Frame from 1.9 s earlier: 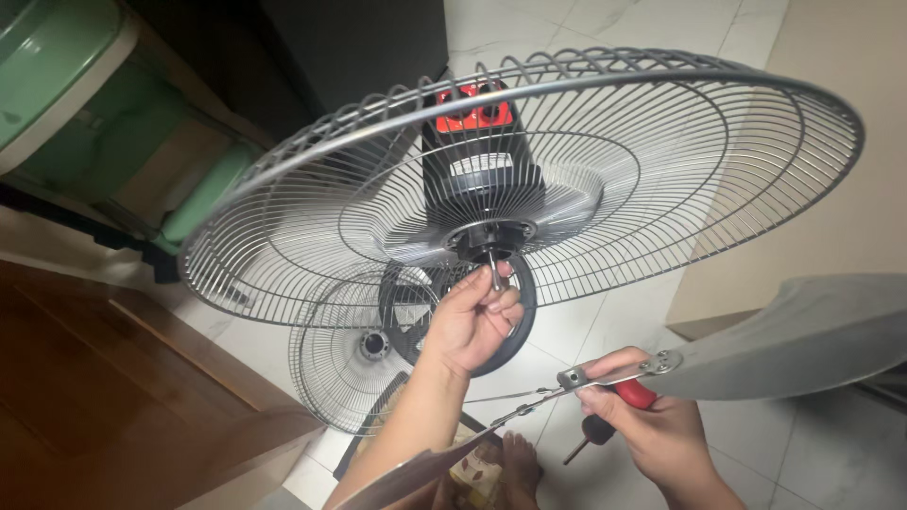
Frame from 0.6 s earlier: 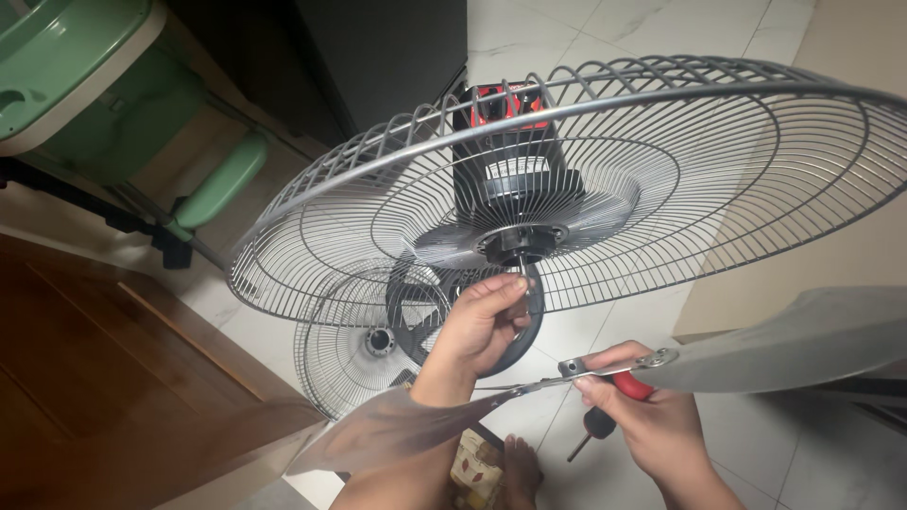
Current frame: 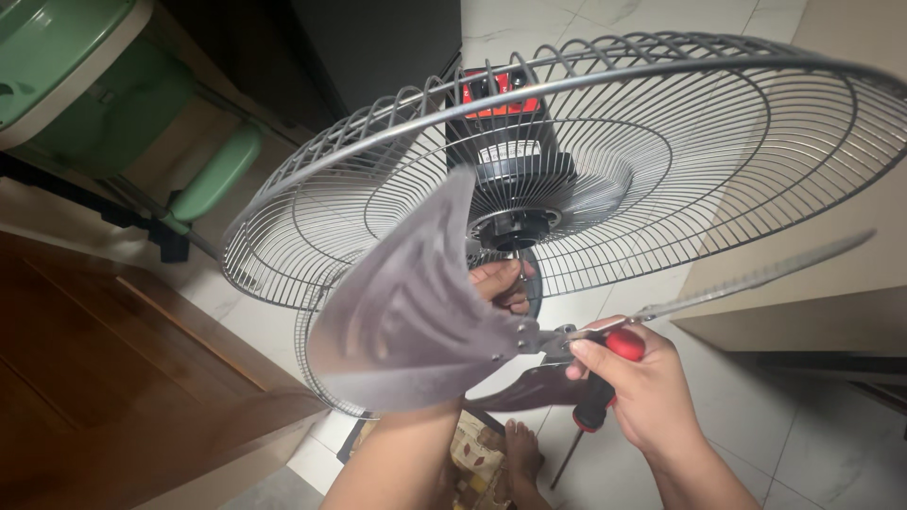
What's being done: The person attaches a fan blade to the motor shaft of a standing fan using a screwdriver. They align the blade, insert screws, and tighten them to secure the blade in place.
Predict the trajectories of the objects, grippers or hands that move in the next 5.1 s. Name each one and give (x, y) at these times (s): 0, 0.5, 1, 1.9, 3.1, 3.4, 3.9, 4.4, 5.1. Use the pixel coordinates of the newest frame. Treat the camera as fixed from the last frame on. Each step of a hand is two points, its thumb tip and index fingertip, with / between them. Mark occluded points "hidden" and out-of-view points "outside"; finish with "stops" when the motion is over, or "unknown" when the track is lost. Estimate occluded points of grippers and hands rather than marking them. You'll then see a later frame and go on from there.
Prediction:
metal three-blade fan propeller: (561, 343) (575, 387) (576, 410) (594, 411) (600, 422) (600, 431) (594, 418) (596, 427) (597, 415)
red and black screwdriver: (594, 401) (608, 412) (656, 405) (624, 450) (619, 461) (614, 461) (616, 452) (609, 457) (614, 449)
left hand: (497, 274)/(509, 274) (522, 324)/(536, 324) (529, 343)/(543, 340) (538, 359)/(556, 334) (590, 438)/(597, 422) (592, 459)/(595, 437) (586, 438)/(588, 419) (579, 449)/(594, 434) (578, 437)/(600, 422)
right hand: (582, 346)/(582, 337) (594, 401)/(601, 379) (613, 452)/(603, 405) (611, 424)/(620, 405) (611, 429)/(613, 411) (600, 436)/(607, 419) (600, 422)/(608, 408) (592, 428)/(600, 417) (598, 421)/(602, 405)

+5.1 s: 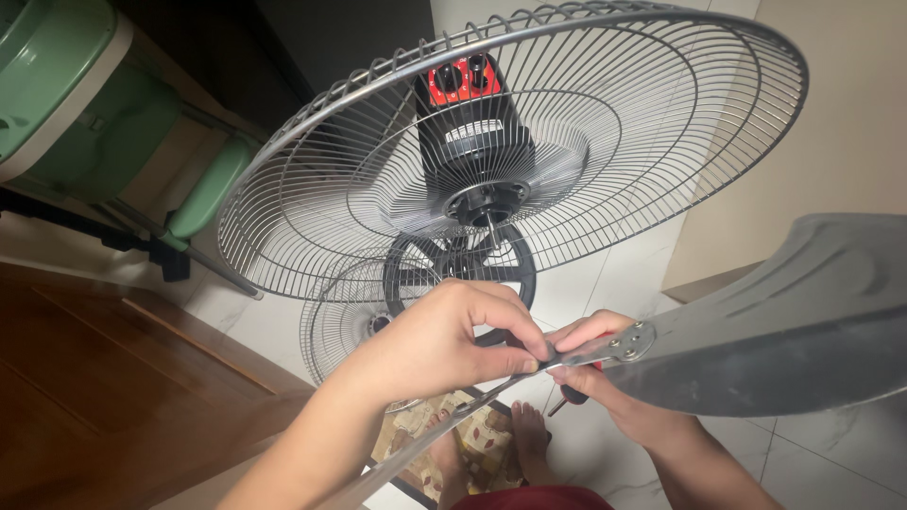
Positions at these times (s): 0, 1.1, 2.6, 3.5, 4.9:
metal three-blade fan propeller: (553, 357) (546, 369) (543, 343) (494, 274) (495, 262)
red and black screwdriver: (575, 391) hidden (571, 381) (527, 305) (517, 297)
left hand: (527, 370)/(546, 354) (531, 387)/(533, 349) (529, 345)/(538, 335) (451, 247)/(462, 244) (488, 238)/(500, 244)
right hand: (561, 369)/(564, 353) (570, 383)/(569, 361) (556, 354)/(559, 336) (514, 276)/(518, 261) (510, 271)/(517, 256)

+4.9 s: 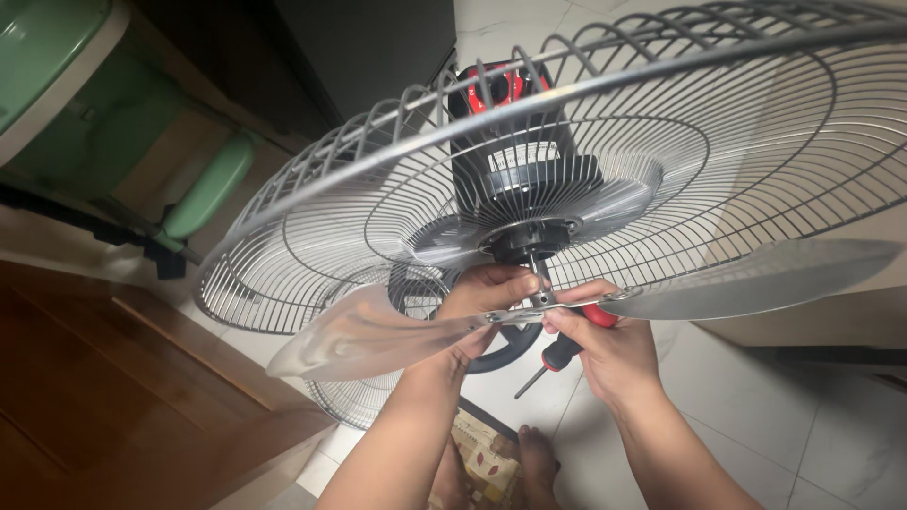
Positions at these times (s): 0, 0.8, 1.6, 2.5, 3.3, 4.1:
metal three-blade fan propeller: (539, 306) (564, 353) (686, 433) outside hidden hidden
red and black screwdriver: (564, 348) (609, 428) outside outside hidden hidden
left hand: (534, 280)/(545, 285) (525, 377)/(522, 360) (609, 413)/(631, 461) outside unknown
right hand: (556, 317)/(563, 299) (593, 355)/(585, 350) (822, 441)/(777, 443) outside unknown

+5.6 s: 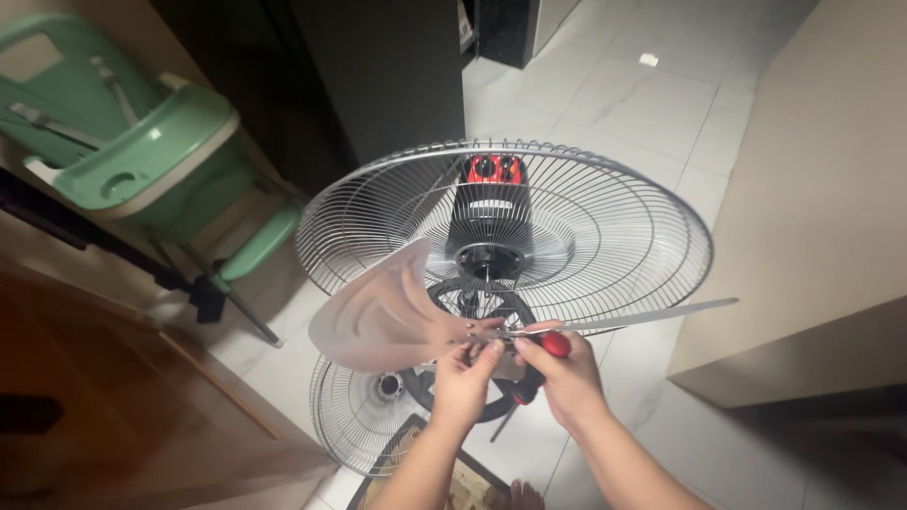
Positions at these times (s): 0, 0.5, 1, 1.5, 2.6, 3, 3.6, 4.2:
metal three-blade fan propeller: (507, 336) (493, 320) (491, 319) (491, 316) (496, 302) stops
red and black screwdriver: (530, 382) (510, 364) (505, 361) (505, 358) (497, 341) (498, 341) (543, 375) (569, 363)
left hand: (499, 345)/(500, 323) (483, 331)/(489, 324) (480, 328)/(487, 324) (482, 324)/(490, 311) (484, 309)/(483, 313) (484, 313)/(483, 310) (491, 324)/(473, 317) (483, 314)/(471, 283)
right hand: (522, 345)/(525, 335) (502, 332)/(507, 322) (500, 330)/(505, 318) (502, 328)/(508, 313) (505, 309)/(514, 300) (505, 314)/(508, 305) (525, 344)/(563, 322) (553, 365)/(591, 310)

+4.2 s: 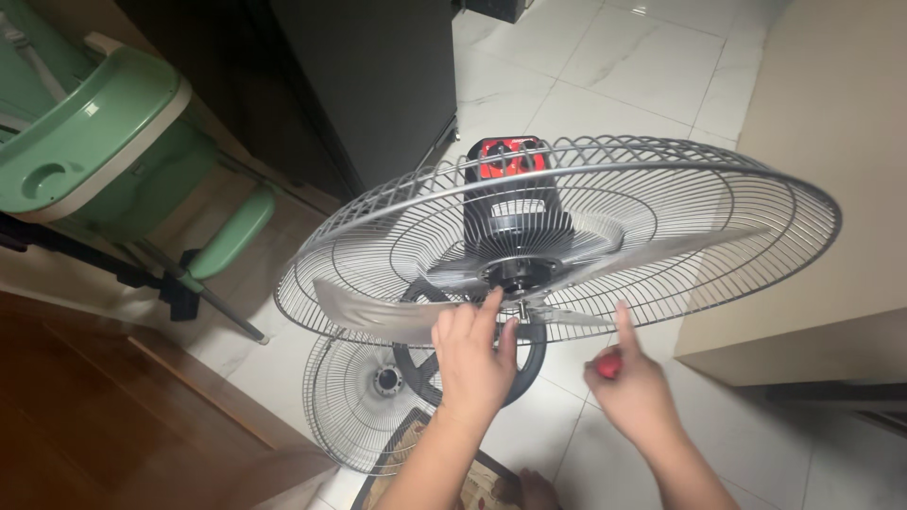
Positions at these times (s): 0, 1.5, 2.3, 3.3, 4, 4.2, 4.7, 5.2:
metal three-blade fan propeller: (522, 303) (505, 311) (504, 316) (514, 319) (515, 326) (510, 320) (517, 311) (517, 311)
red and black screwdriver: (607, 368) (591, 401) (564, 391) (557, 372) (554, 379) (559, 402) (545, 379) (559, 383)
small metal screw: hidden hidden hidden hidden (489, 353) (484, 361) (508, 348) (526, 350)
left hand: (511, 325)/(497, 289) (494, 350)/(477, 311) (503, 344)/(487, 319) (518, 337)/(509, 329) (482, 359)/(496, 348) (492, 359)/(497, 328) (496, 342)/(509, 299) (513, 336)/(512, 321)
right hand: (589, 372)/(629, 305) (560, 396)/(603, 318) (535, 382)/(541, 332) (531, 363)/(547, 317) (529, 370)/(543, 329) (528, 387)/(532, 373) (516, 365)/(519, 356) (529, 364)/(535, 346)

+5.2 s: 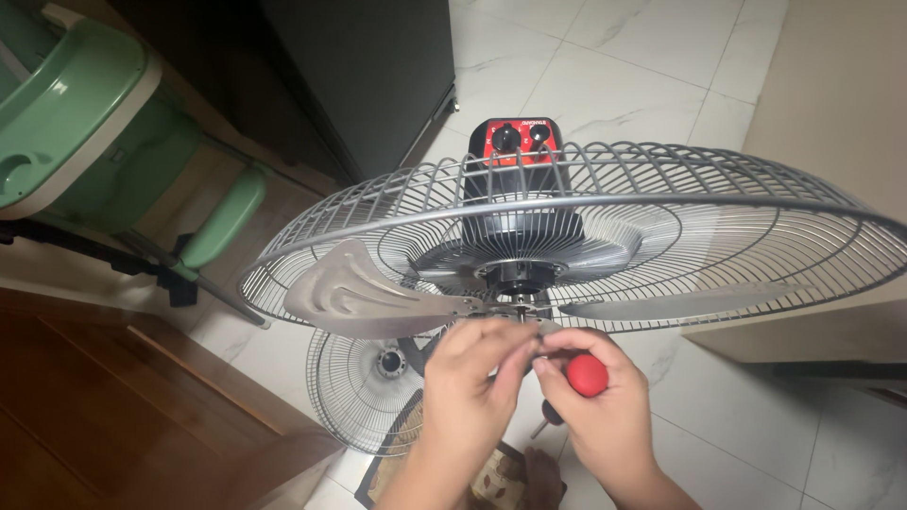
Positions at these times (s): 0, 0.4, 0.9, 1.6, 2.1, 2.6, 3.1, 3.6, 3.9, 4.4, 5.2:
red and black screwdriver: (574, 387) (613, 423) (651, 428) (808, 390) (813, 381) (817, 374) (811, 306) (848, 280) (763, 251) (685, 319) (637, 305)
small metal screw: (539, 354) hidden hidden (550, 347) (558, 380) (566, 377) (548, 331) (541, 312) hidden hidden hidden
left hand: (525, 343)/(524, 327) (525, 297)/(524, 287) (530, 295)/(532, 279) (551, 355)/(535, 332) (560, 395)/(541, 362) (568, 392)/(555, 362) (545, 347)/(539, 324) (536, 325)/(529, 299) (536, 298)/(525, 259) (515, 317)/(506, 277) (515, 329)/(511, 287)
right hand: (541, 366)/(547, 345) (578, 399)/(581, 378) (613, 404)/(615, 377) outside unknown

